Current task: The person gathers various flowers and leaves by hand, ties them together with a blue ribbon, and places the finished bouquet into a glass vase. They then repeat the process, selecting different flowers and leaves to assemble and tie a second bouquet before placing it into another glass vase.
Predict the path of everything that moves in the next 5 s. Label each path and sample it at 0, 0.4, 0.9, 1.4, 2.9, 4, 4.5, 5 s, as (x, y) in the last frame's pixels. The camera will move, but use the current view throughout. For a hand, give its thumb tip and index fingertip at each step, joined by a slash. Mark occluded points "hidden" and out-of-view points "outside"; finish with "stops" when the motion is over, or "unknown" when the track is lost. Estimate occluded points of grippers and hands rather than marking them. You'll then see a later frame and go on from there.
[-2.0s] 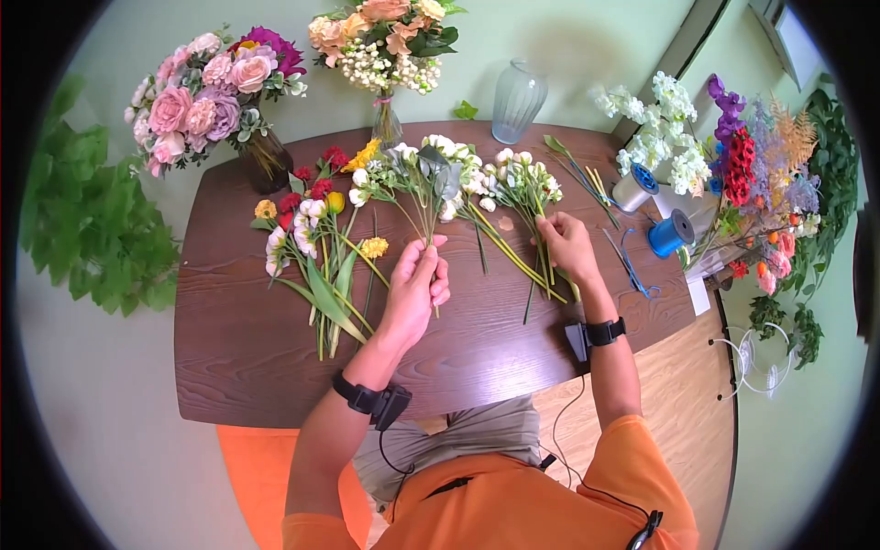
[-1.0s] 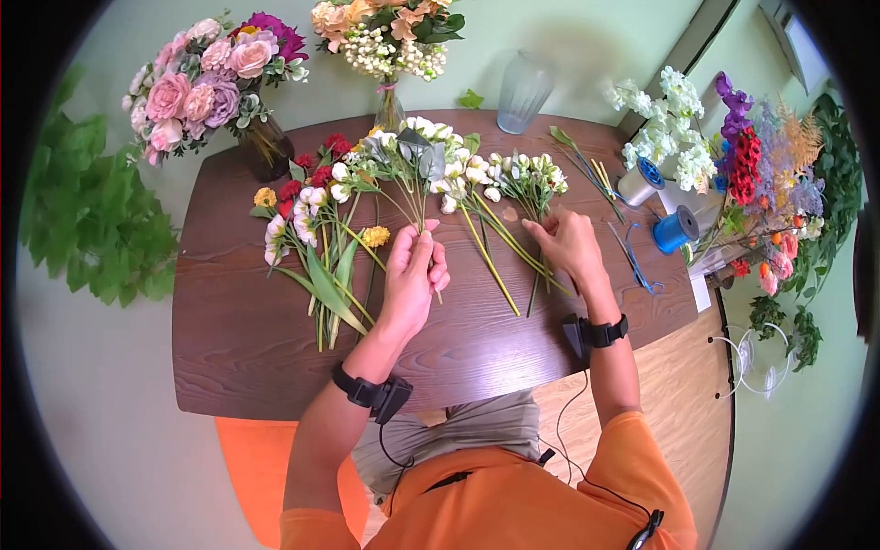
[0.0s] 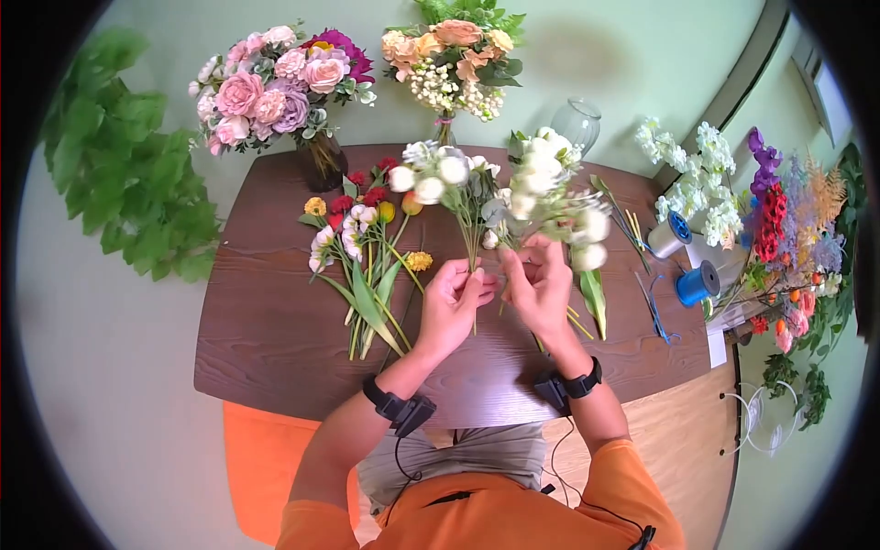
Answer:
white flower sprig with grey-green leaves: (457, 199) (481, 200) (501, 204) (536, 212) (478, 274) stops
white flower sprig with green foliage: (550, 203) (521, 195) (531, 201) (565, 210) (485, 276) (489, 269) stops
pink tulip: (588, 282) (588, 282) (588, 282) (588, 282) (588, 282) (592, 266) (545, 254) (496, 255)
left hand: (479, 273)/(481, 263) (492, 282)/(493, 272) (489, 284)/(488, 277) (517, 286)/(517, 287) (450, 318)/(423, 324) (539, 296)/(527, 308) (529, 293)/(541, 295) (507, 273)/(524, 275)
right hand: (510, 254)/(522, 246) (502, 257)/(512, 252) (500, 264)/(509, 254) (521, 254)/(499, 265) (489, 313)/(499, 315) (601, 288)/(607, 283) (552, 291)/(556, 286) (576, 260)/(584, 264)

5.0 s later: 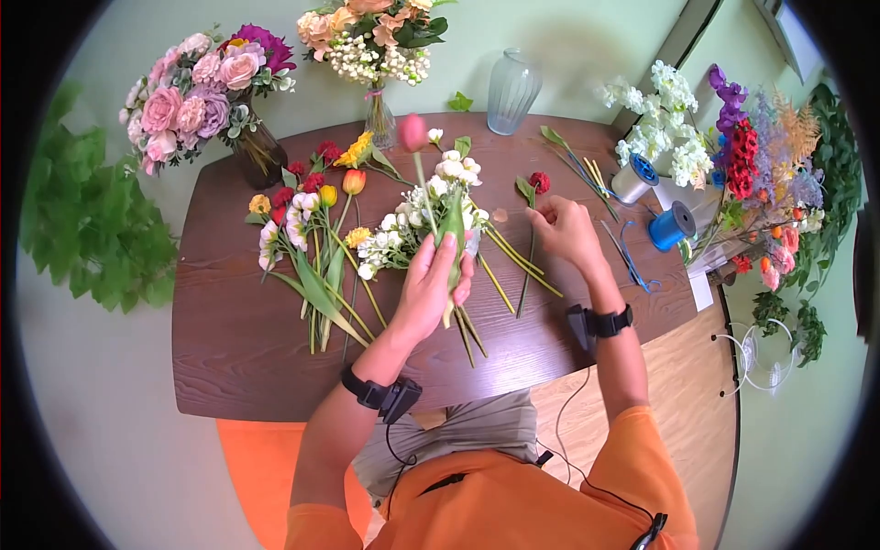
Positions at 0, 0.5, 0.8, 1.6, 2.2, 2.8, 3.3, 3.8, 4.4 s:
pink tulip: (435, 220) (441, 220) (445, 222) (406, 211) (413, 214) (414, 212) (413, 211) (417, 212) hidden
red carnation: (532, 224) (547, 209) (579, 146) (438, 161) (446, 164) (448, 167) (448, 168) (454, 170) hidden
white blossom stem: (481, 261) (481, 261) (481, 261) (481, 261) (501, 200) (530, 206) (540, 200) (549, 179) (530, 215)
white blossom stem: (498, 239) (498, 239) (498, 239) (499, 235) (500, 200) (530, 212) (530, 243) (530, 243) (527, 249)
white blossom stem: (498, 234) (498, 234) (498, 234) (498, 234) (496, 202) (526, 212) (523, 237) stops
left hand: (450, 238)/(471, 237) (457, 242)/(477, 250) (460, 244)/(478, 252) (425, 230)/(449, 234) (431, 232)/(452, 238) (433, 233)/(454, 241) stops
right hand: (531, 214)/(541, 217) (548, 217)/(546, 222) (580, 173)/(585, 162) (503, 234)/(508, 212) (532, 239)/(532, 225) (551, 248)/(559, 236) (554, 236)/(560, 248) (563, 216)/(565, 233) (530, 250)/(546, 257)

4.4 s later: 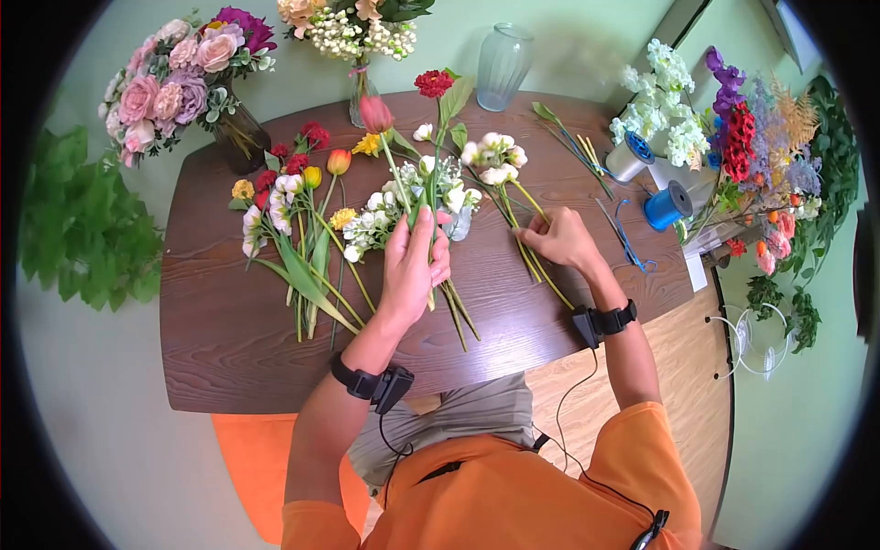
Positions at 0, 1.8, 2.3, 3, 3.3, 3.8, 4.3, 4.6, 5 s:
pink tulip: hidden hidden (400, 189) (403, 189) (407, 189) (406, 188) (406, 190) (433, 198) (426, 194)
white blossom stem: (523, 190) (575, 162) (546, 168) (619, 132) (652, 153) (611, 184) (586, 160) (484, 163) (481, 137)
white blossom stem: (520, 227) (574, 166) (543, 171) (619, 135) (649, 156) (608, 188) (583, 165) (489, 164) (493, 139)
white blossom stem: (512, 217) (512, 217) (528, 198) (617, 141) (650, 162) (608, 188) (584, 159) (477, 161) (471, 129)
right hand: (523, 228)/(539, 236) (578, 195)/(575, 202) (529, 178)/(538, 194) (602, 151)/(598, 146) (617, 169)/(600, 174) (574, 194)/(558, 214) (561, 187)/(541, 215) (470, 195)/(468, 207) (468, 182)/(471, 197)

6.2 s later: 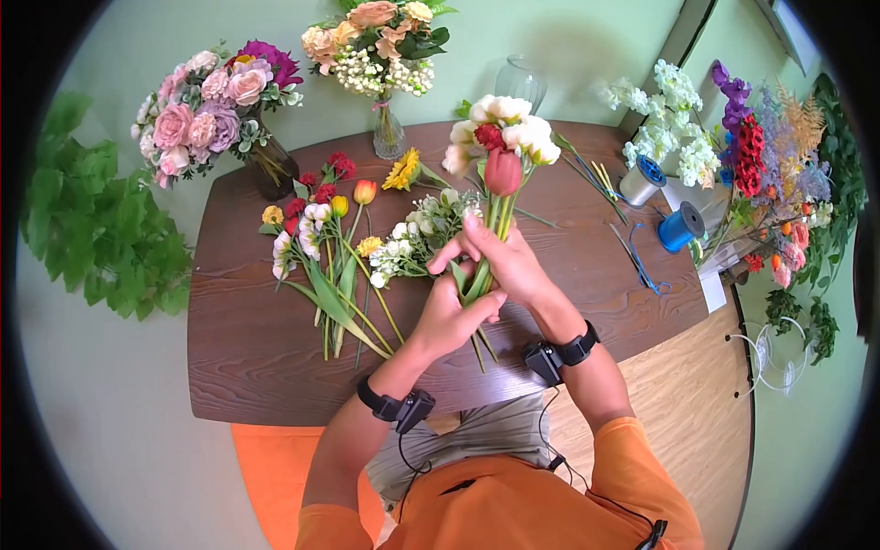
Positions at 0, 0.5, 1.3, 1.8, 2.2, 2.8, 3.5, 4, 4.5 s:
pink tulip: (492, 227) (474, 237) (398, 223) (406, 224) (411, 226) (415, 226) (419, 227) (421, 227) (425, 220)
red carnation: (490, 154) (462, 162) (396, 166) (355, 170) (360, 167) hidden hidden hidden (385, 158)
white blossom stem: (506, 192) (497, 196) (404, 191) (408, 188) (413, 188) (416, 190) (420, 191) (421, 191) (427, 186)
white blossom stem: (513, 192) (505, 200) (407, 191) (414, 188) (419, 188) (422, 191) (425, 192) (427, 191) (433, 186)
white blossom stem: (498, 190) (492, 190) (393, 187) (400, 184) (405, 184) (407, 187) (412, 188) (413, 188) (417, 182)
yellow sunflower: (403, 170) (403, 170) (408, 172) (459, 139) (638, 88) (661, 92) (663, 130) (572, 105) (594, 97)
single white bud stem: hidden hidden (443, 168) (497, 150) (555, 134) (639, 118) (644, 149) (593, 106) (634, 95)
left hand: (498, 293)/(493, 284) (492, 282)/(490, 291) (438, 248)/(455, 273) (443, 250)/(459, 274) (444, 251)/(462, 276) (446, 251)/(463, 275) (448, 252)/(467, 275) (451, 253)/(467, 275) (458, 250)/(470, 273)
right hand: (469, 216)/(471, 254) (475, 242)/(451, 250) (515, 215)/(521, 204) (543, 198)/(543, 195) (586, 177)/(567, 176) (573, 189)/(549, 199) (554, 199)/(539, 182) (534, 210)/(516, 208) (541, 229)/(517, 225)

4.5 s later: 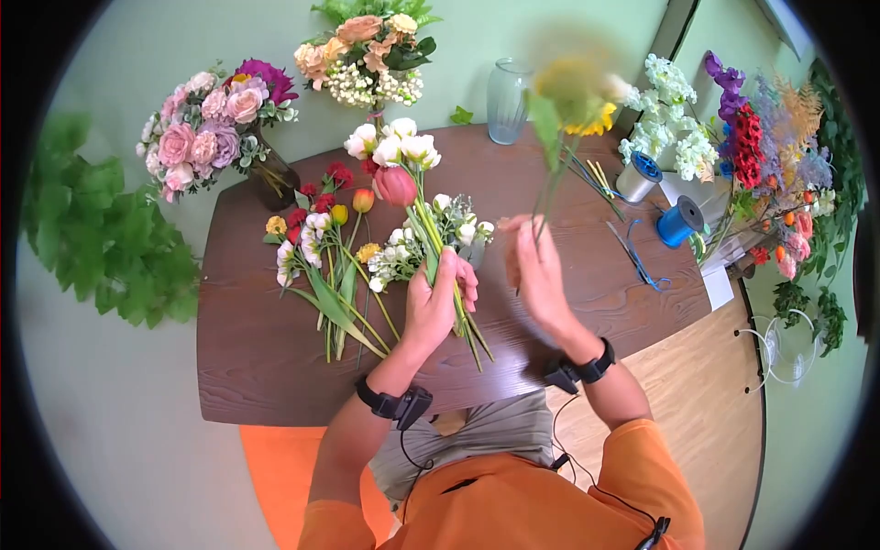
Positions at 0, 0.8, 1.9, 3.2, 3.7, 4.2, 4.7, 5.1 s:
pink tulip: (415, 225) (463, 250) (443, 158) (462, 147) (457, 146) (453, 148) stops
red carnation: (374, 168) (411, 201) hidden hidden hidden hidden hidden hidden
white blossom stem: (415, 192) (451, 211) (469, 114) (482, 104) (478, 106) (474, 109) stops
white blossom stem: (421, 192) (458, 211) (476, 119) (488, 107) (483, 110) (479, 112) stops
white blossom stem: (406, 190) (438, 211) (461, 109) (475, 100) (471, 104) (465, 107) stops
yellow sunflower: (575, 96) (511, 145) (553, 126) (540, 121) (534, 119) (529, 121) stops
single white bud stem: (616, 91) (512, 115) (583, 64) (562, 65) (553, 65) (547, 68) stops
bunch of red tulip, yellow and white flowers: (300, 274) (300, 274) (300, 274) (269, 265) (283, 261) (291, 319) (310, 338) (325, 353)
left hand: (447, 253)/(461, 275) (495, 284)/(504, 277) (356, 268)/(353, 246) (288, 268)/(291, 266) (298, 278)/(301, 272) (292, 355)/(288, 338) (302, 376)/(295, 342) (320, 392)/(330, 387)
right hand: (527, 229)/(505, 226) (511, 294)/(502, 264) (429, 130)/(427, 185) (453, 112)/(452, 151) (447, 116)/(447, 154) (443, 121)/(443, 157) stops

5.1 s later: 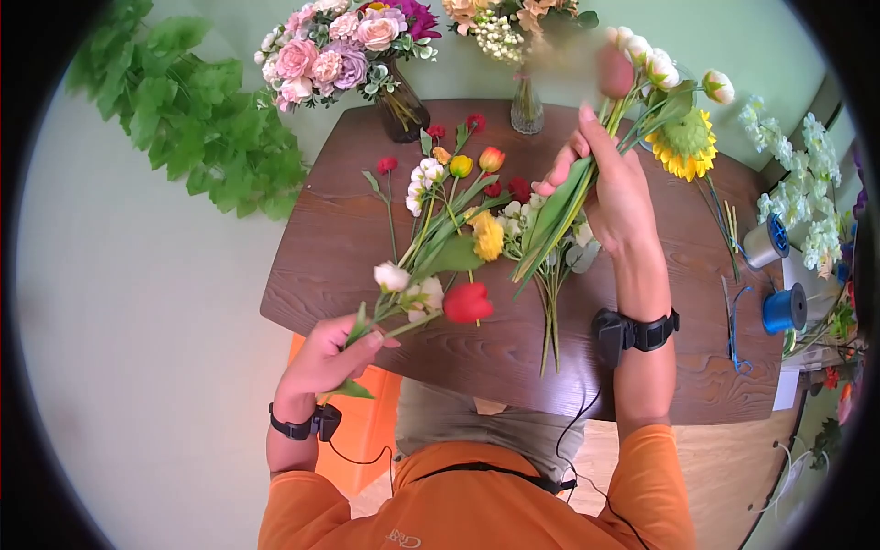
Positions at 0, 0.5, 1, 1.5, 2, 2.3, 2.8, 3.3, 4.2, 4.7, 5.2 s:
pink tulip: (595, 140) (594, 142) (517, 159) (530, 144) (529, 150) (575, 140) (581, 142) (576, 141) (565, 142) (556, 145) (560, 154)
white blossom stem: (630, 107) (637, 101) (544, 119) (561, 115) (562, 116) (611, 108) (619, 112) (618, 112) (615, 116) (604, 117) (614, 117)
white blossom stem: (634, 113) (641, 107) (551, 123) (567, 121) (568, 121) (618, 113) (624, 117) (624, 117) (620, 120) (610, 122) (619, 121)
white blossom stem: (620, 104) (629, 96) (537, 113) (555, 111) (555, 113) (605, 105) (613, 109) (612, 109) (609, 111) (598, 113) (608, 112)
yellow sunflower: (682, 142) (712, 166) (646, 132) (657, 146) (644, 138) (676, 161) (675, 164) (679, 161) (679, 168) (665, 173) (677, 169)
single white bud stem: (718, 87) (728, 95) (642, 78) (658, 117) (646, 88) (705, 104) (712, 107) (720, 123) (718, 125) (702, 105) (720, 122)
bunch of red tulip, yellow and white flowers: (396, 302) (348, 180) (390, 133) (500, 118) (505, 127) (557, 146) (554, 155) (543, 154) (534, 155) (521, 159) (531, 164)
left hand: (374, 339)/(387, 337) (336, 206)/(350, 215) (397, 145)/(420, 160) (507, 156)/(501, 137) (520, 168)/(515, 143) (477, 231)/(486, 205) (487, 249)/(486, 236) (471, 239)/(466, 225) (487, 265)/(479, 259) (464, 235)/(450, 217) (467, 252)/(469, 221)
right hand: (591, 108)/(581, 151) (592, 107)/(577, 152) (509, 140)/(489, 183) (526, 138)/(492, 152) (530, 141)/(504, 148) (576, 121)/(548, 131) (589, 117)/(553, 122) (571, 119)/(540, 131) (565, 122)/(531, 125) (552, 123)/(510, 133) (559, 115)/(510, 123)

